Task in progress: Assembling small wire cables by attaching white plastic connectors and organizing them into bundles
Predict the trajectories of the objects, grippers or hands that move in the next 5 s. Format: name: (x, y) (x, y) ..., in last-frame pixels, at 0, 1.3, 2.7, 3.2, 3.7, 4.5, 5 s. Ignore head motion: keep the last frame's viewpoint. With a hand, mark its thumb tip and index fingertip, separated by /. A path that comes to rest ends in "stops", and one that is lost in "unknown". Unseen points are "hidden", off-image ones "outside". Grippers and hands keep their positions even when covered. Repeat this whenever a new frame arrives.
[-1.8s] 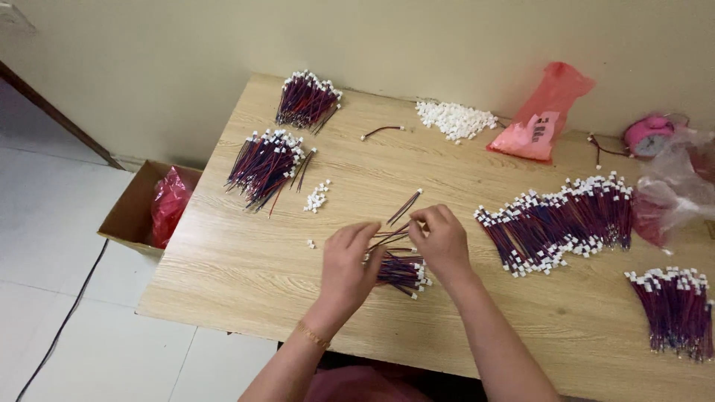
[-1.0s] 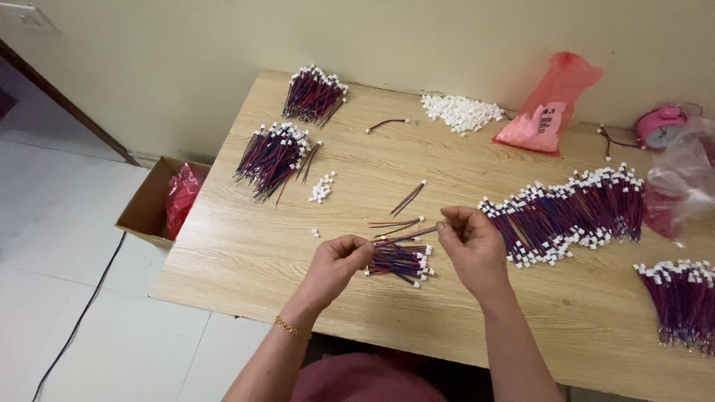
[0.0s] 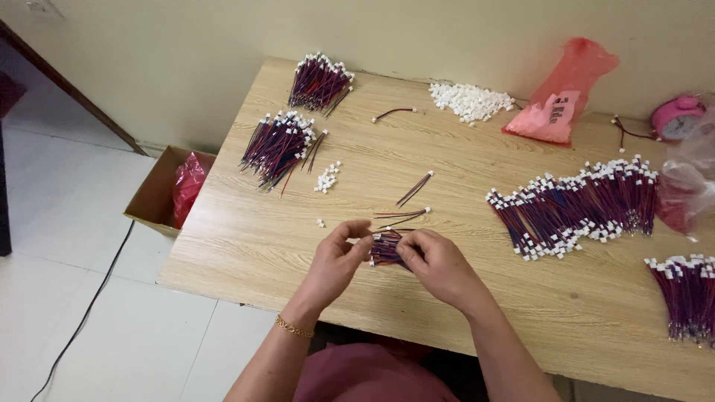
red and blue wire cable: (398, 243) (382, 238) (389, 250) stops
white plastic connector: (322, 226) hidden (376, 247) (376, 249) (380, 252) (376, 242) (379, 244)
left hand: (368, 240)/(368, 225) (324, 227)/(324, 222) (372, 250)/(378, 239) (372, 250)/(377, 242) (377, 252)/(381, 243) (372, 243)/(376, 236) (374, 246)/(379, 239)
right hand: (402, 251)/(399, 249) (378, 246)/(375, 245) (390, 254)/(388, 254) (390, 253)/(389, 255) (386, 251)/(387, 254) (389, 249)/(391, 250) (390, 250)/(397, 257)

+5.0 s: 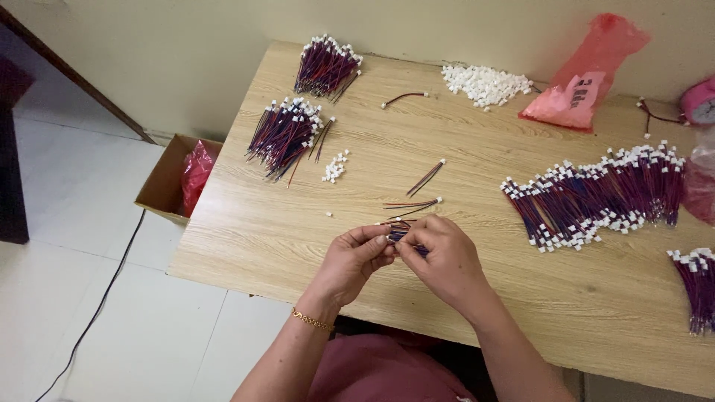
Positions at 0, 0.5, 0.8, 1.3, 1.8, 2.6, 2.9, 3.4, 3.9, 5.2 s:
red and blue wire cable: (413, 207) (413, 207) (413, 207) (413, 207) (413, 207) (416, 219) (426, 228) (423, 229) (411, 234) (398, 234)
left hand: (384, 239)/(389, 231) (385, 240)/(391, 232) (384, 241)/(390, 233) (387, 243)/(391, 235) (393, 239)/(398, 229) (406, 223)/(404, 200) (425, 236)/(433, 230) (390, 235)/(393, 236) (403, 238)/(405, 230) (332, 218)/(331, 218)
right hand: (401, 245)/(409, 251) (402, 244)/(409, 250) (401, 244)/(406, 250) (402, 243)/(408, 250) (399, 237)/(406, 237) (438, 215)/(432, 207) (429, 233)/(427, 224) (458, 231)/(459, 221) (415, 242)/(407, 239) (393, 241)/(391, 238)

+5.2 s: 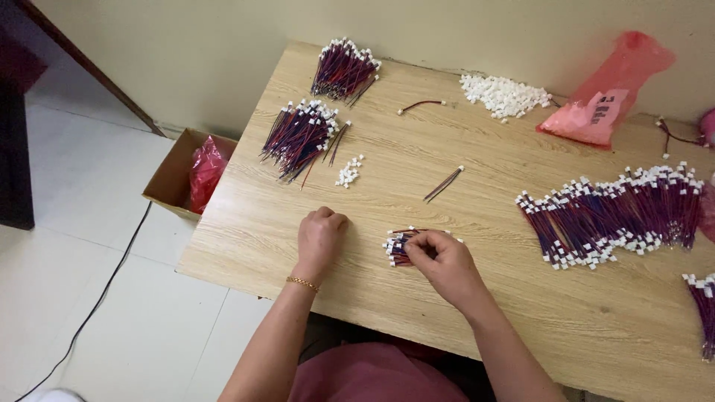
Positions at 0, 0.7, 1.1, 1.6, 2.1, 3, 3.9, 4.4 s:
red and blue wire cable: (414, 243) (421, 250) (426, 253) (424, 252) (425, 251) (423, 249) stops
white plastic connector: hidden (398, 236) (408, 246) (409, 247) (413, 248) (416, 248) (408, 246) (410, 246)
left hand: (345, 223)/(344, 222) (390, 227)/(401, 224) (400, 233)/(408, 231) (401, 234)/(408, 233) (404, 240)/(409, 234) (411, 243)/(414, 238) (404, 244)/(407, 242) (405, 237)/(410, 236)
right hand: (409, 251)/(407, 247) (418, 256)/(419, 252) (423, 256)/(424, 254) (424, 254)/(425, 255) (424, 255)/(427, 259) (424, 255)/(425, 254) (422, 257)/(415, 257) (418, 250)/(414, 241)

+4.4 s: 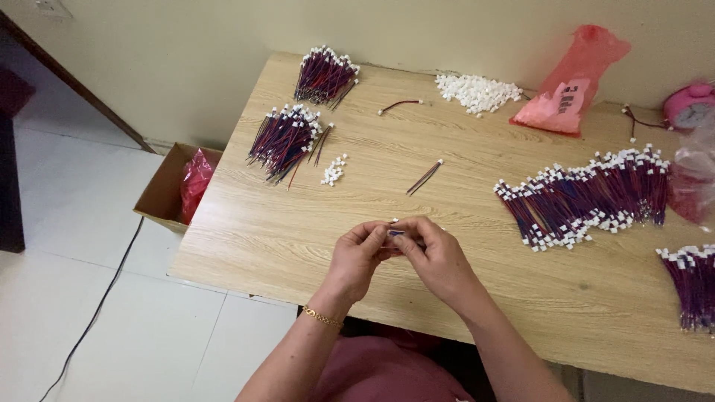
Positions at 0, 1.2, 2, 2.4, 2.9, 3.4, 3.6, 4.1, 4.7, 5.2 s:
red and blue wire cable: (399, 232) (399, 234) (398, 231) (407, 220) (404, 217) hidden hidden hidden hidden hidden
red and blue wire cable: (425, 178) (425, 178) (425, 178) (425, 178) (424, 169) (411, 206) (421, 218) (431, 219) (410, 231) (405, 229)
left hand: (386, 226)/(392, 225) (381, 225)/(386, 224) (387, 226)/(391, 225) (384, 232)/(383, 229) (370, 226)/(373, 218) (408, 213)/(408, 197) (418, 227)/(426, 221) (394, 232)/(399, 234) (406, 235)/(408, 232) (398, 230)/(400, 229)
right hand: (396, 235)/(393, 227) (400, 238)/(402, 237) (397, 232)/(399, 235) (444, 176)/(441, 166) (445, 170)/(445, 174) (417, 211)/(418, 184) (425, 219)/(427, 199) (467, 212)/(478, 189) (414, 234)/(410, 234) (415, 236)/(412, 238)

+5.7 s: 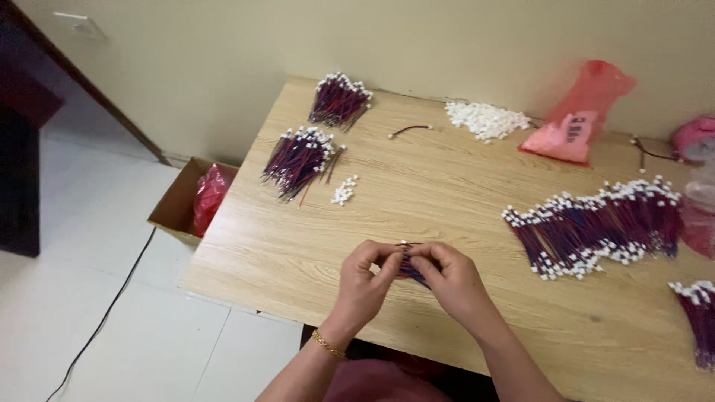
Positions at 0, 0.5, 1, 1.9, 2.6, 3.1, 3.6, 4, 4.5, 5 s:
red and blue wire cable: (406, 251) (400, 243) (387, 231) (410, 256) stops
left hand: (400, 254)/(401, 250) (326, 211)/(328, 200) (332, 208)/(330, 207) (389, 245)/(396, 239) (397, 254)/(402, 252) (398, 253)/(401, 252) (394, 249)/(401, 243) (391, 248)/(399, 240) (393, 250)/(400, 241) (394, 253)/(401, 245)
right hand: (413, 258)/(408, 250) (397, 249)/(395, 251) (383, 234)/(381, 236) (410, 261)/(411, 262) stops

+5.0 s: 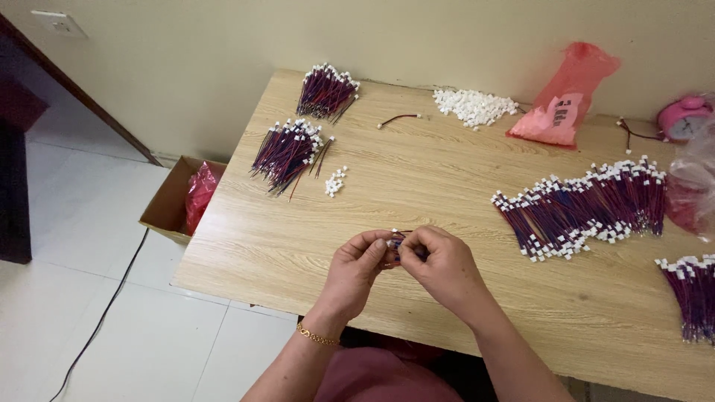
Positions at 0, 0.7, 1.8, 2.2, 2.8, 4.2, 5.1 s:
red and blue wire cable: (401, 245) (398, 239) (399, 240) (395, 229) hidden hidden hidden
long row of cables: (581, 210) (581, 210) (581, 210) (581, 210) (581, 210) (553, 214) (499, 204)
left hand: (385, 240)/(392, 233) (382, 236)/(390, 232) (386, 237)/(393, 233) (380, 232)/(383, 226) (397, 250)/(377, 225) (460, 273)/(456, 239) (482, 231)/(467, 204)
right hand: (402, 248)/(402, 252) (395, 243)/(391, 239) (399, 242)/(402, 246) (401, 237)/(396, 227) (408, 263)/(415, 229) (575, 204)/(592, 199) (547, 198)/(555, 193)

